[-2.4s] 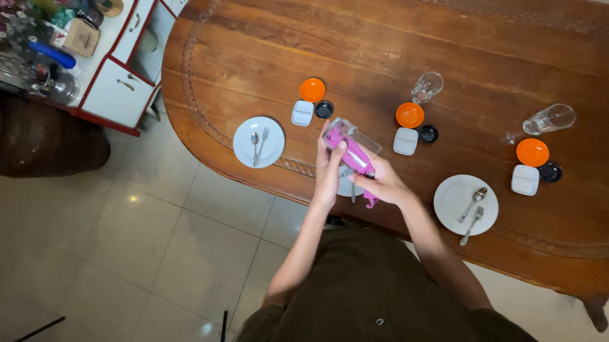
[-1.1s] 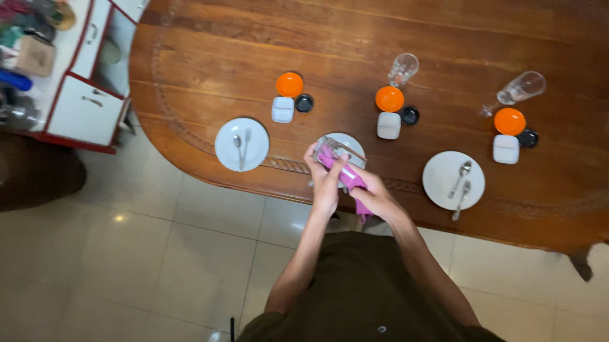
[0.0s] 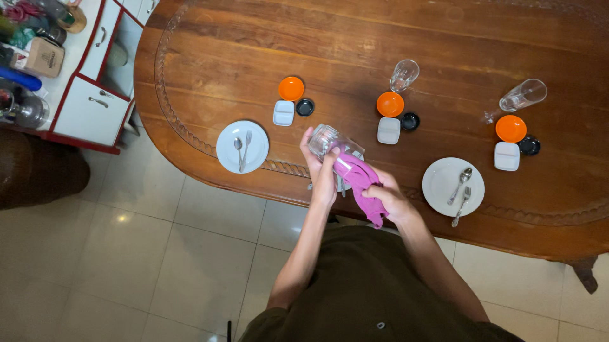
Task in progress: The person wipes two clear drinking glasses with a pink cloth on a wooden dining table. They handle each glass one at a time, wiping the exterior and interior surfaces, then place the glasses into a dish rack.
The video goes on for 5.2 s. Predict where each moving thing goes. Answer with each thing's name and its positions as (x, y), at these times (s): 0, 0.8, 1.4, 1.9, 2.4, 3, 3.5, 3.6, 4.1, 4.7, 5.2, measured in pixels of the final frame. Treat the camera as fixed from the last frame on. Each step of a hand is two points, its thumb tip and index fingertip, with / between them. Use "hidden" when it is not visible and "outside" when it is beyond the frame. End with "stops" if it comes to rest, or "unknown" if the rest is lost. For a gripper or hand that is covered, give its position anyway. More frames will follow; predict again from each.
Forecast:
clear drinking glass: (336, 149) (348, 151) (339, 147) (343, 154) (319, 152) (350, 152) (342, 150) (337, 148) (347, 155) (329, 152) (344, 159)
pink cloth: (360, 181) (352, 166) (353, 175) (350, 171) (348, 183) (357, 170) (355, 172) (359, 178) (359, 174) (361, 183) (355, 181)
left hand: (336, 150)/(311, 128) (343, 146)/(312, 133) (329, 140)/(304, 128) (338, 153)/(317, 134) (322, 151)/(291, 134) (352, 163)/(317, 132) (342, 157)/(312, 133) (337, 154)/(307, 130) (344, 167)/(327, 135) (333, 153)/(307, 132) (350, 170)/(324, 138)
right hand: (365, 195)/(352, 168) (359, 181)/(347, 149) (358, 191)/(346, 158) (352, 185)/(341, 154) (354, 197)/(339, 169) (360, 184)/(350, 160) (359, 187)/(348, 154) (362, 190)/(351, 158) (362, 188)/(350, 162) (365, 195)/(350, 166) (358, 189)/(346, 164)

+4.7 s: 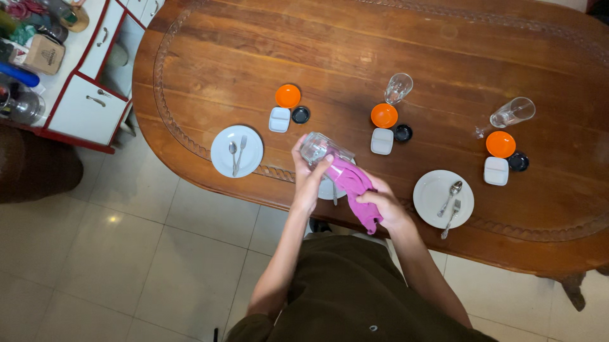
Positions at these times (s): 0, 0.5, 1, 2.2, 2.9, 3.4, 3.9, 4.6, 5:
clear drinking glass: (326, 157) (342, 165) (336, 161) (343, 163) (335, 159) (347, 162) (361, 158) stops
pink cloth: (357, 189) (351, 186) (340, 176) (349, 178) (337, 176) (352, 179) (372, 181) (377, 184) (372, 185)
left hand: (330, 159)/(306, 136) (347, 176)/(322, 143) (334, 173)/(311, 148) (343, 176)/(323, 143) (337, 163)/(317, 141) (350, 167)/(330, 142) (362, 169)/(344, 138) (355, 174)/(339, 138) (352, 180)/(339, 142)
right hand: (360, 201)/(347, 172) (354, 195)/(343, 169) (345, 192)/(333, 159) (354, 193)/(344, 164) (353, 193)/(335, 166) (357, 194)/(342, 179) (372, 191)/(359, 159) (385, 196)/(372, 170) (377, 199)/(363, 174)

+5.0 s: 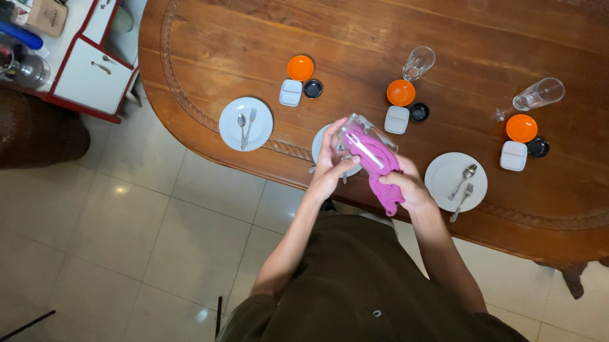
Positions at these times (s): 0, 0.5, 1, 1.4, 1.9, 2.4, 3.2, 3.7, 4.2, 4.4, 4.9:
clear drinking glass: (367, 141) (350, 140) (339, 145) (336, 142) (359, 147) (345, 151) (353, 153) (342, 146) (349, 153) (345, 154) (324, 148)
pink cloth: (379, 165) (369, 168) (353, 170) (363, 176) (367, 169) (370, 181) (367, 177) (368, 178) (358, 175) (348, 172) (333, 156)
left hand: (359, 160)/(346, 119) (346, 151)/(328, 118) (342, 147)/(319, 121) (341, 146)/(320, 115) (353, 154)/(338, 124) (338, 158)/(328, 133) (348, 154)/(337, 130) (335, 148)/(323, 123) (341, 158)/(332, 129) (338, 158)/(327, 131) (311, 145)/(305, 130)
right hand: (383, 180)/(369, 154) (376, 179)/(362, 152) (352, 180)/(340, 153) (367, 188)/(350, 164) (368, 181)/(359, 155) (375, 193)/(363, 165) (368, 190)/(355, 168) (374, 188)/(363, 167) (359, 189)/(347, 158) (359, 187)/(339, 157) (360, 186)/(332, 161)

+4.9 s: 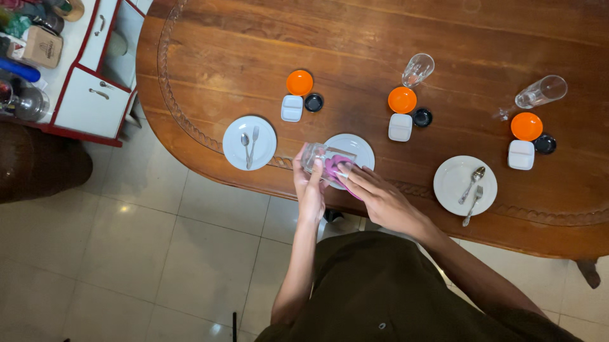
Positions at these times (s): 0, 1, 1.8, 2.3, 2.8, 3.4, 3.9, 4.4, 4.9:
clear drinking glass: (329, 161) (336, 153) (367, 161) (363, 168) (355, 165) (340, 163) (342, 155) (338, 145) (300, 144)
pink cloth: (340, 170) (338, 173) (370, 180) (354, 180) (351, 183) (363, 191) (364, 164) (352, 164) (399, 153)
left hand: (316, 160)/(308, 145) (327, 148)/(317, 134) (361, 163)/(348, 136) (358, 166)/(345, 142) (343, 163)/(335, 149) (322, 156)/(324, 147) (320, 146)/(333, 143) (332, 140)/(320, 133) (283, 137)/(285, 135)
right hand: (369, 198)/(338, 175) (355, 185)/(325, 155) (370, 193)/(352, 165) (368, 196)/(352, 171) (364, 198)/(340, 169) (379, 207)/(361, 184) (382, 178)/(365, 161) (372, 180)/(356, 164) (402, 158)/(405, 139)

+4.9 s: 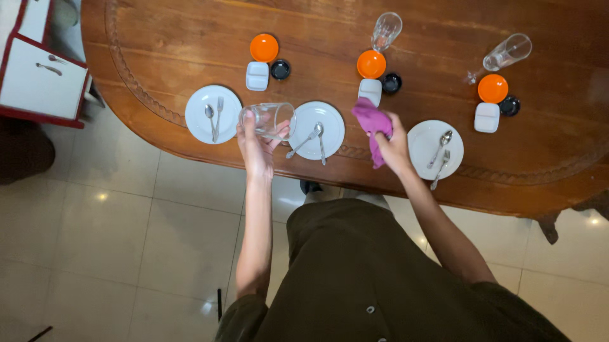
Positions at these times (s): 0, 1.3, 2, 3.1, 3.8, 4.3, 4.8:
clear drinking glass: (267, 121) (348, 137) (462, 184) (531, 195) (561, 170) (577, 118) (582, 103)
pink cloth: (374, 126) (361, 141) stops
left hand: (246, 113)/(251, 111) (332, 121)/(345, 122) (462, 169)/(471, 172) (551, 199)/(530, 177) (579, 170)/(561, 155) (595, 114)/(586, 107) (602, 94)/(592, 92)
right hand: (377, 131)/(379, 111) (361, 164)/(373, 132) (471, 212)/(491, 182) (549, 219)/(578, 194) (593, 185)/outside outside (572, 149)/(596, 125)

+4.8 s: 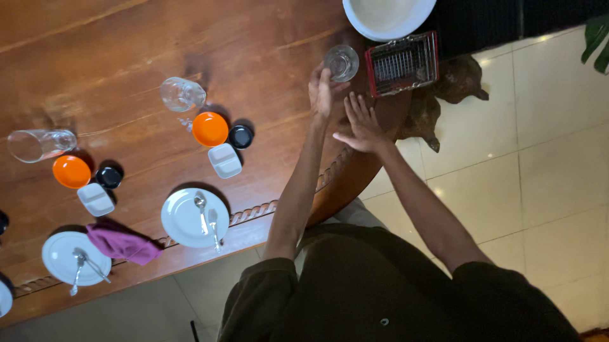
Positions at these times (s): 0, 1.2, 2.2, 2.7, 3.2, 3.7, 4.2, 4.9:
clear drinking glass: (340, 65) (352, 52) (363, 19) (363, 19) (363, 19) (363, 19) (363, 19) hidden
pink cloth: (124, 244) (124, 244) (124, 244) (124, 244) (124, 244) (124, 244) (124, 244) (111, 244)
left hand: (326, 68)/(327, 61) (347, 53)/(328, 45) (271, 159)/(269, 146) (209, 209)/(212, 193) (173, 251)/(175, 233) (143, 284)/(143, 267) (101, 270)/(101, 257) (97, 260)/(97, 248)
right hand: (334, 138)/(347, 97) (333, 138)/(352, 97) (330, 144)/(344, 115) (299, 180)/(313, 157) (234, 216)/(235, 190) (170, 282)/(158, 260) (115, 281)/(105, 262) (112, 259)/(110, 237)

